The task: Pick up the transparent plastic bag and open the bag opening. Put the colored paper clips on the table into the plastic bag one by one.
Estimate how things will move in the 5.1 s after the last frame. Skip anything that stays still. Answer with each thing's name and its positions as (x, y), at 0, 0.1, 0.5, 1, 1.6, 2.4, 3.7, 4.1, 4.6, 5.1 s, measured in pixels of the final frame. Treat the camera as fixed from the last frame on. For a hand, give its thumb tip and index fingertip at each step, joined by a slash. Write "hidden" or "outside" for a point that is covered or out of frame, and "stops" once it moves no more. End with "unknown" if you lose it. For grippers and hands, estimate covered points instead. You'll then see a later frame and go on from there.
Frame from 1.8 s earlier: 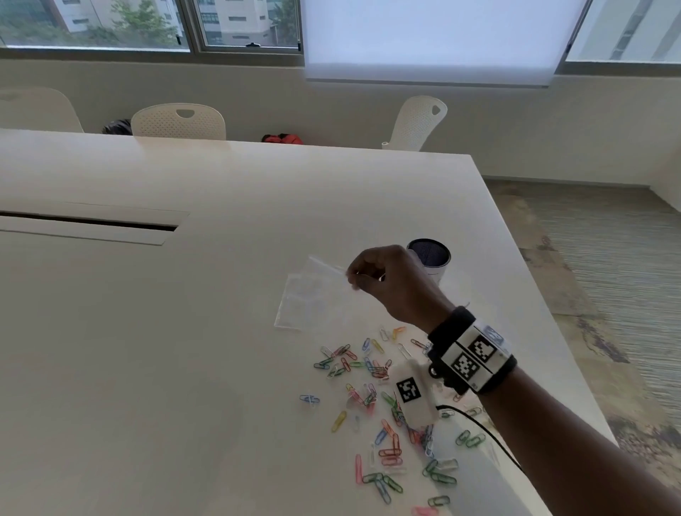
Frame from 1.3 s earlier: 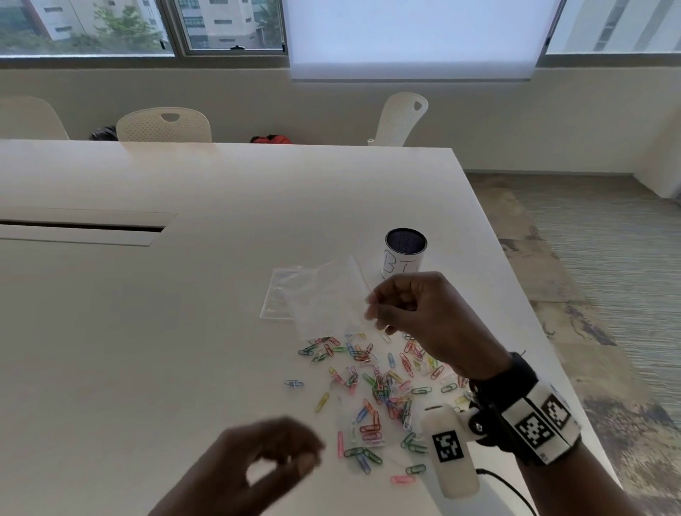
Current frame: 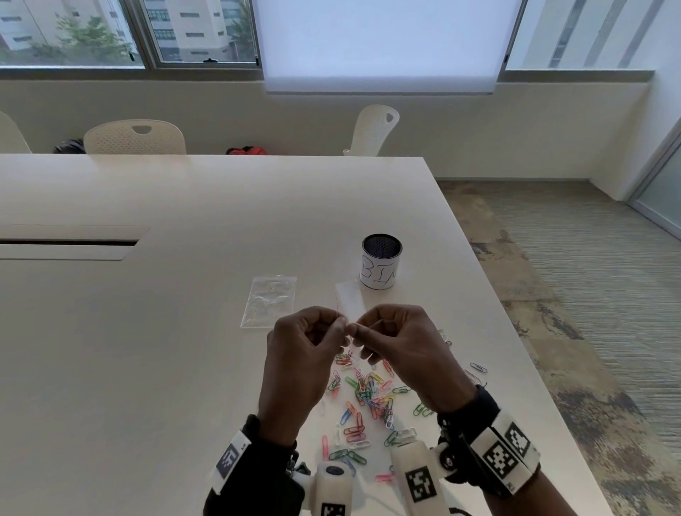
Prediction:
transparent zip bag: (350, 304) (345, 299) (346, 297) (350, 307) (349, 327) (344, 302) (313, 321) (306, 329) (289, 347) (250, 354)
left hand: (342, 320)/(347, 321) (347, 322)/(350, 321) (349, 317)/(353, 313) (349, 318)/(351, 306) (336, 318)/(333, 318) (342, 328)/(339, 320) (324, 354)/(312, 285) (323, 373)/(307, 294) (294, 378)/(283, 319) (256, 386)/(246, 332)
right hand: (349, 330)/(355, 334) (351, 327)/(355, 331) (353, 318)/(356, 323) (354, 316)/(360, 305) (367, 310)/(372, 314) (353, 319)/(371, 309) (324, 350)/(332, 331) (324, 353)/(328, 350) (318, 333)/(319, 326) (285, 366)/(277, 346)

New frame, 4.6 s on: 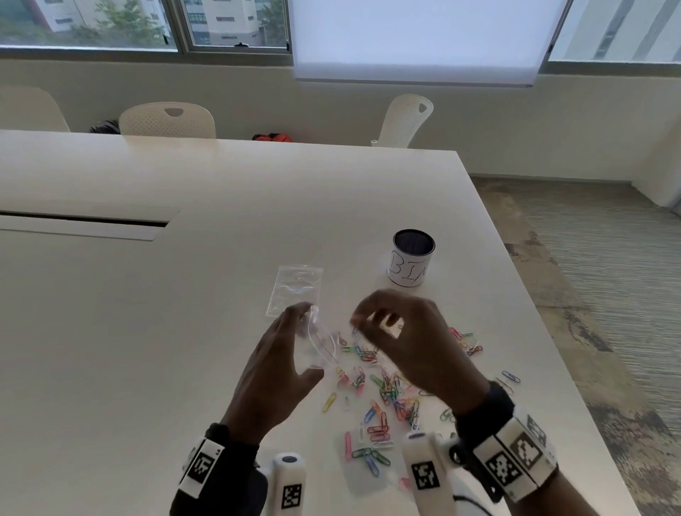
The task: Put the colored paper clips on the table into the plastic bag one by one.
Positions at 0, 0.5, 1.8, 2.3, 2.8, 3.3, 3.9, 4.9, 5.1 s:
transparent zip bag: (318, 340) (278, 344) (305, 348) (318, 348) (315, 348) (295, 347) (271, 350) (305, 347) (311, 348)
small bunch of colored paper clips: hidden hidden (361, 341) (342, 317) (322, 328) hidden hidden hidden hidden
left hand: (321, 372)/(314, 312) (282, 377)/(275, 321) (313, 377)/(305, 320) (327, 375)/(317, 319) (325, 373)/(316, 319) (304, 374)/(293, 320) (282, 376)/(268, 324) (316, 372)/(305, 320) (320, 373)/(311, 321)
right hand: (352, 329)/(352, 322) (310, 359)/(303, 337) (364, 340)/(363, 346) (344, 322)/(343, 316) (330, 339)/(326, 336) (337, 325)/(335, 320) (318, 405)/(309, 393) (358, 359)/(352, 357) (366, 354)/(362, 355)

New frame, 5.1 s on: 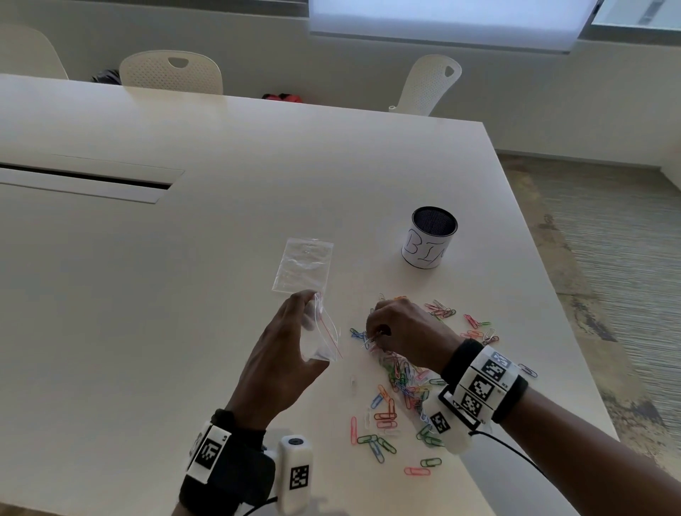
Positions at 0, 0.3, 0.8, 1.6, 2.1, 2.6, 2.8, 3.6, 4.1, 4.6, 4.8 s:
transparent zip bag: (319, 330) (327, 333) (338, 338) (340, 336) (336, 333) stops
small bunch of colored paper clips: (371, 338) (374, 321) (348, 321) hidden hidden hidden hidden hidden hidden hidden hidden
small bunch of colored paper clips: hidden hidden hidden hidden hidden hidden hidden (384, 320) (343, 320) hidden hidden
left hand: (328, 356)/(321, 302) (337, 361)/(328, 303) (346, 364)/(339, 302) (352, 364)/(342, 305) (354, 361)/(338, 300) (351, 354)/(339, 297) (349, 355)/(338, 298) (355, 358)/(339, 300) (348, 355)/(341, 298) (348, 358)/(331, 298) (348, 359)/(331, 299)
right hand: (376, 338)/(372, 338) (381, 331)/(379, 324) (359, 329)/(352, 325) (359, 312)/(352, 306) (408, 310)/(400, 291) (374, 323)/(365, 319) (376, 360)/(365, 332) (387, 323)/(386, 316) (347, 326)/(336, 314) (363, 330)/(355, 315) (356, 355)/(346, 340)

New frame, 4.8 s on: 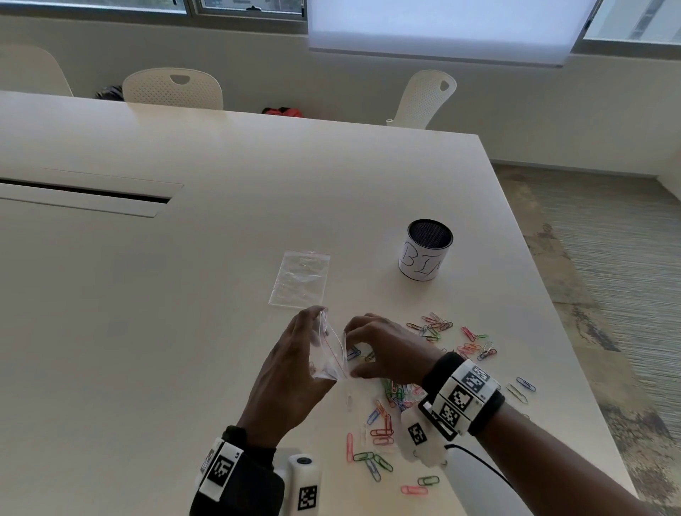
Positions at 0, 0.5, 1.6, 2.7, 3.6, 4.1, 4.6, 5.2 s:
transparent zip bag: (327, 347) (327, 345) (341, 348) (339, 349) (341, 348) (350, 341) (310, 336) (300, 350)
small bunch of colored paper clips: hidden hidden (389, 335) (348, 345) (341, 359) hidden hidden hidden
left hand: (343, 374)/(326, 314) (341, 372)/(329, 313) (353, 375)/(342, 316) (346, 370)/(340, 317) (350, 371)/(345, 318) (372, 360)/(352, 309) (329, 351)/(310, 308) (316, 372)/(304, 322)
right hand: (352, 370)/(342, 355) (378, 381)/(367, 341) (392, 343)/(389, 335) (355, 342)/(348, 332) (357, 339)/(360, 332) (400, 313)/(400, 315) (352, 362)/(342, 352) (357, 406)/(355, 400)

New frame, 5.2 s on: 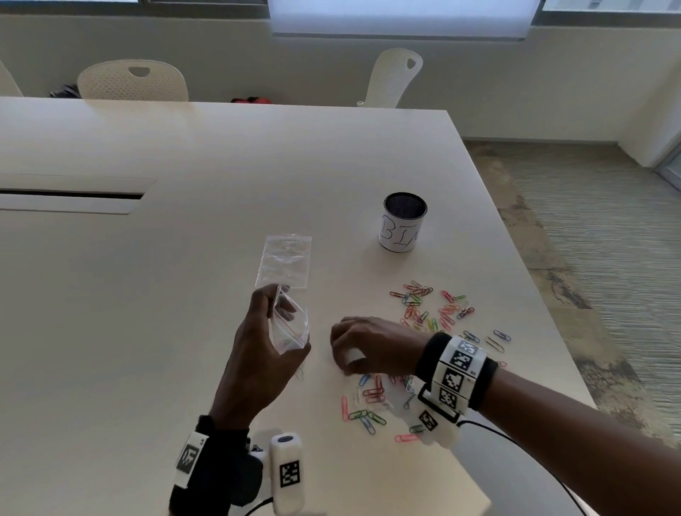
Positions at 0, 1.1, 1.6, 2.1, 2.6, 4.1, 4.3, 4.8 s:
transparent zip bag: (288, 322) (355, 308) (356, 308) (360, 310) (357, 312) (364, 310) (362, 311) (358, 311)
small bunch of colored paper clips: hidden (398, 322) (403, 318) (389, 288) (361, 297) hidden hidden hidden
small bunch of colored paper clips: hidden hidden hidden hidden hidden (447, 312) (439, 320) (427, 326)
left hand: (306, 341)/(290, 295) (377, 329)/(354, 281) (383, 327)/(356, 280) (382, 332)/(359, 282) (377, 331)/(364, 286) (384, 331)/(367, 285) (382, 331)/(363, 286) (381, 331)/(360, 285)
right hand: (348, 370)/(346, 366) (395, 336)/(387, 311) (410, 317)/(408, 319) (397, 290)/(394, 283) (362, 298)/(354, 293) (454, 300)/(444, 292) (428, 335)/(430, 312) (432, 329)/(425, 328)

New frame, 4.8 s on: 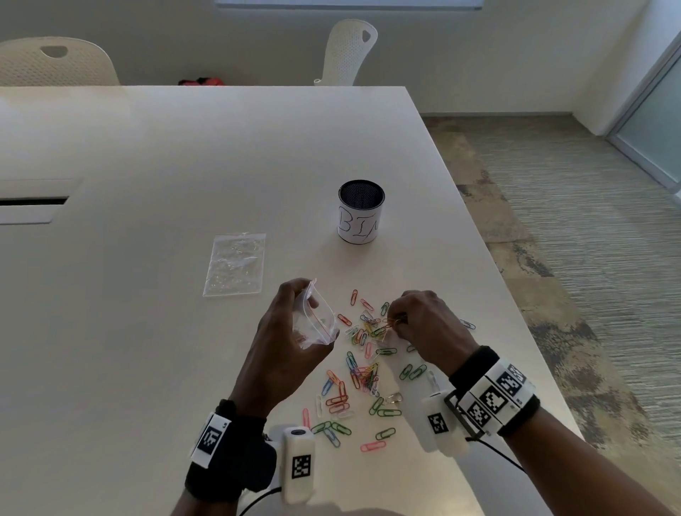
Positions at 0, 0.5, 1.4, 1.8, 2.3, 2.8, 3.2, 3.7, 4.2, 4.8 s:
transparent zip bag: (314, 317) (318, 318) (310, 317) (309, 316) (311, 316) (312, 315) (309, 315) (310, 317) (300, 320) (298, 322)
small bunch of colored paper clips: (390, 322) (349, 291) hidden hidden hidden hidden hidden hidden hidden hidden
small bunch of colored paper clips: hidden hidden hidden hidden (362, 334) (361, 337) (371, 325) (330, 300) hidden hidden
left hand: (340, 336)/(314, 289) (343, 340)/(317, 289) (332, 340)/(308, 289) (331, 337)/(308, 288) (333, 340)/(309, 289) (330, 339)/(307, 287) (329, 339)/(306, 288) (331, 340)/(309, 288) (323, 336)/(298, 291) (320, 339)/(296, 293)
right hand: (396, 325)/(389, 325) (348, 307)/(345, 295) (360, 292)/(352, 287) (376, 314)/(350, 306) (362, 354)/(351, 317) (361, 328)/(354, 326) (374, 327)/(375, 319) (335, 308)/(329, 293) (337, 291)/(330, 286) (354, 333)/(339, 334)

